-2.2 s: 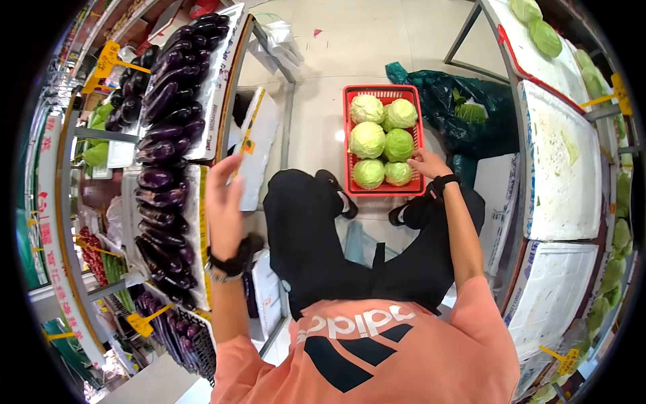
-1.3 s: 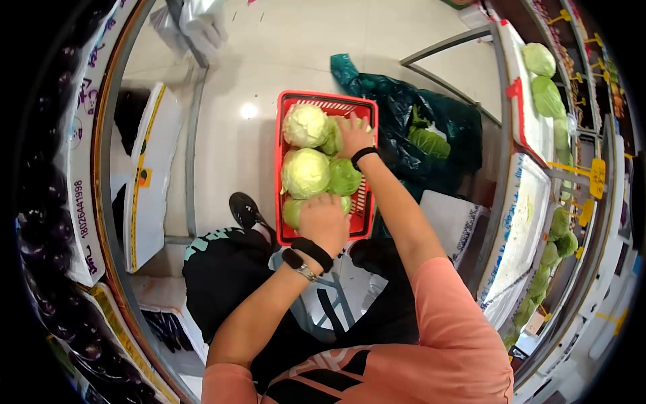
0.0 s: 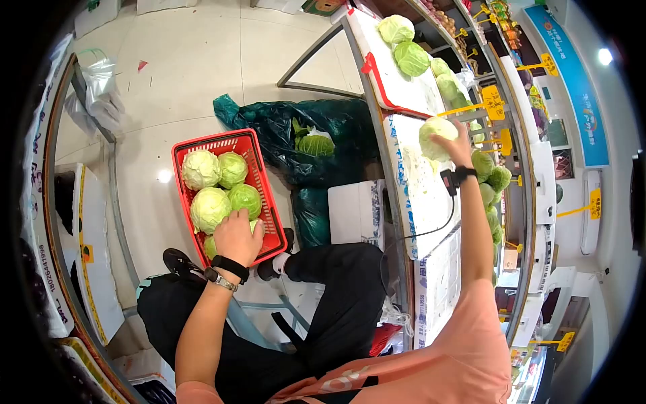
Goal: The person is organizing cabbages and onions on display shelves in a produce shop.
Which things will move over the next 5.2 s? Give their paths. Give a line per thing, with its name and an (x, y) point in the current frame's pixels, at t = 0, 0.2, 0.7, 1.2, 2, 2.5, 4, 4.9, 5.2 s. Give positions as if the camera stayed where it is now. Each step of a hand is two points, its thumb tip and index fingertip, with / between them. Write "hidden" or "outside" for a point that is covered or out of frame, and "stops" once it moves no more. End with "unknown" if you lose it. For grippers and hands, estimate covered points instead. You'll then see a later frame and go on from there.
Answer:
pale green cabbage: (438, 138) (416, 138) stops
large pale green cabbage: (211, 209) (211, 209) (211, 209) (211, 209) (220, 191) (359, 179) (429, 181) stops
left hand: (258, 224)/(245, 217) (260, 220)/(248, 213) (259, 220)/(246, 213) (263, 233)/(252, 233) (218, 218)/(208, 216) (239, 222)/(227, 220) (216, 207)/(208, 209) (228, 212)/(220, 210) (226, 209)/(216, 208)
right hand: (434, 136)/(454, 121) (414, 136)/(431, 120) (410, 130)/(432, 112) (256, 178)/(246, 144) (219, 200)/(219, 172) (383, 190)/(382, 156) (375, 183)/(402, 151) (192, 184)/(189, 147) (193, 182)/(192, 151)

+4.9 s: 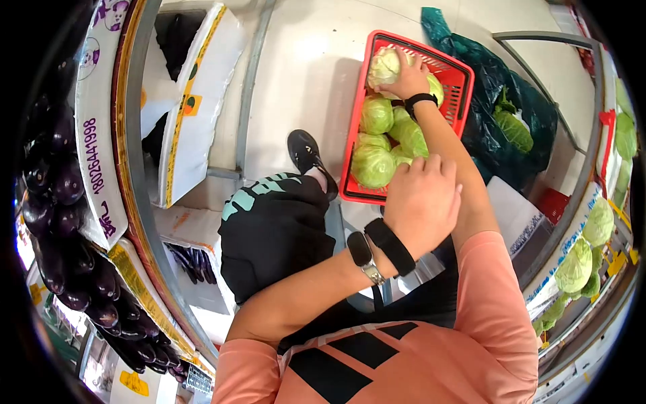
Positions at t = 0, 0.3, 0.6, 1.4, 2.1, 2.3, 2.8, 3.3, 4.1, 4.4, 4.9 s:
whitish cabbage with ragged leaves: (389, 71) (388, 70) (389, 71) (402, 85) (526, 253) (528, 322) (498, 382) outside (472, 380) outside (512, 386)
left hand: (455, 188)/(446, 176) (455, 183)/(444, 171) (459, 193)/(448, 181) (451, 174)/(437, 160) (522, 279)/(509, 240) (517, 344)/(530, 300) (486, 370)/(504, 346) (470, 391)/(501, 376) (447, 398)/(488, 382) (443, 388)/(483, 375) (499, 374)/(498, 352)
right hand: (379, 87)/(396, 45) (382, 85)/(398, 52) (386, 87)/(394, 50) (395, 107)/(416, 74) (539, 291)/(533, 230) (532, 363)/(556, 287) outside/(529, 396) outside unknown

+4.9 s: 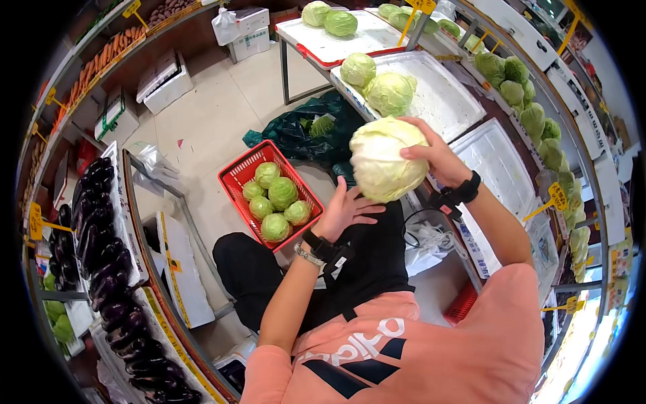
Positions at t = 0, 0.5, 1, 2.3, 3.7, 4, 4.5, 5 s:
whitish cabbage with ragged leaves: (389, 159) (426, 126) (419, 123) stops
green cabbage: (275, 227) (275, 227) (275, 227) (275, 226) (461, 85) (471, 89) (454, 111) (454, 112)
left hand: (341, 176)/(372, 182) (283, 193)/(302, 194) (236, 194)/(251, 193) (223, 203)/(231, 201) (253, 198)/(259, 202) (253, 201)/(257, 204) (253, 208)/(256, 212) (258, 208)/(260, 213)
right hand: (403, 152)/(396, 122) (421, 118)/(435, 99) (403, 113)/(413, 82) (276, 239)/(264, 218) (486, 98)/(476, 88) (471, 88)/(487, 87) (449, 107)/(467, 100) (448, 110)/(460, 101)

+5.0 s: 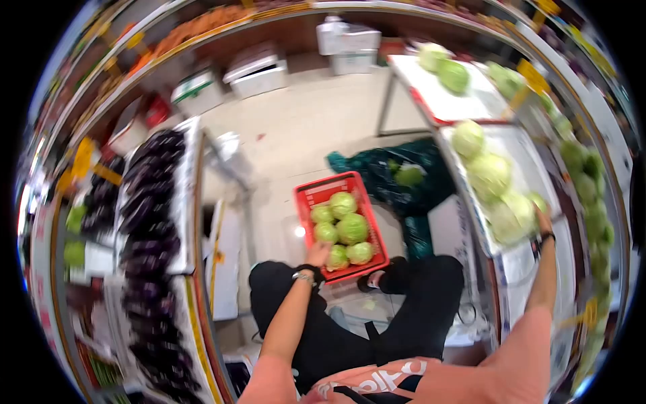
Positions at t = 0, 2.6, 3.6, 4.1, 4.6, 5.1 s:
left hand: (329, 242)/(328, 246) (337, 251)/(333, 254) (327, 253)/(324, 258) (333, 253)/(329, 255) (336, 239)/(334, 234) (277, 253)/(236, 229)
right hand: (533, 203)/(545, 195) (513, 220)/(528, 187) (528, 211)/(545, 197) (536, 214)/(543, 199) (355, 202)/(357, 178) (339, 241)/(344, 214)

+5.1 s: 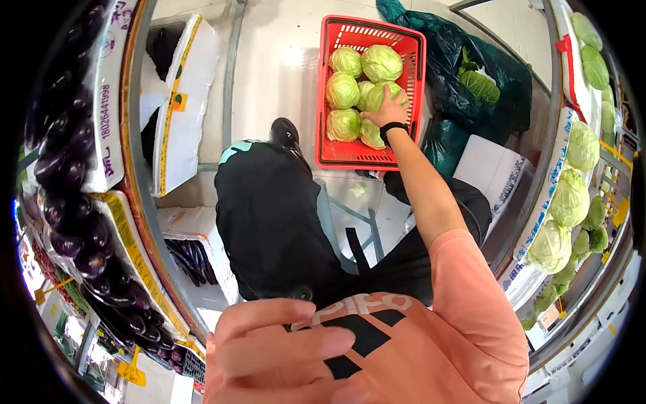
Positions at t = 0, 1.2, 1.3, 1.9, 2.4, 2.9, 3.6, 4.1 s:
bright green cabbage: (387, 100) (602, 165) (629, 219) (586, 219) (577, 206) (578, 208) (590, 198) (590, 198)
right hand: (365, 116)/(387, 83) (623, 224)/(621, 175) unknown

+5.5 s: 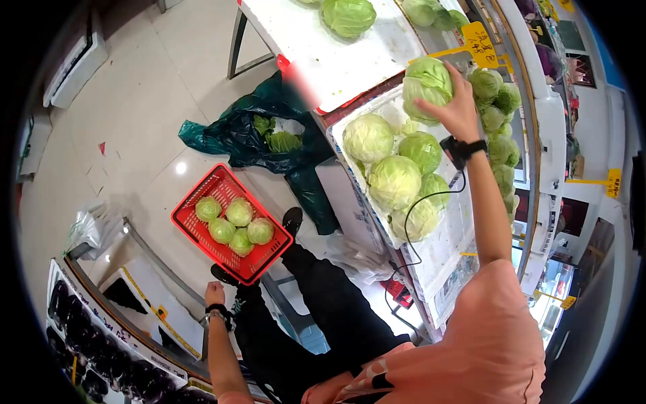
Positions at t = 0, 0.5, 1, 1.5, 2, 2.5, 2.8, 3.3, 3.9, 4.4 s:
green cabbage: (428, 91) (400, 111) (398, 114) (385, 105) (392, 109) (398, 116) stops
small light green cabbage: (222, 230) (222, 230) (222, 230) (225, 228) (225, 227) (200, 232) (124, 261) (56, 226) hidden (397, 43)
left hand: (218, 282)/(219, 285) (232, 265)/(234, 266) (228, 239)/(214, 232) (233, 237)/(215, 218) (232, 237)/(217, 215) (190, 248)/(187, 221) (93, 297)/(113, 249) (65, 266)/(28, 196) unknown
right hand: (420, 102)/(447, 65) (399, 132)/(405, 92) (410, 131)/(395, 98) (387, 138)/(384, 98) (385, 134)/(390, 95) (412, 139)/(408, 98) (448, 229)/(472, 198) (347, 343)/(354, 330) (320, 322)/(321, 318) (231, 359)/(234, 355)

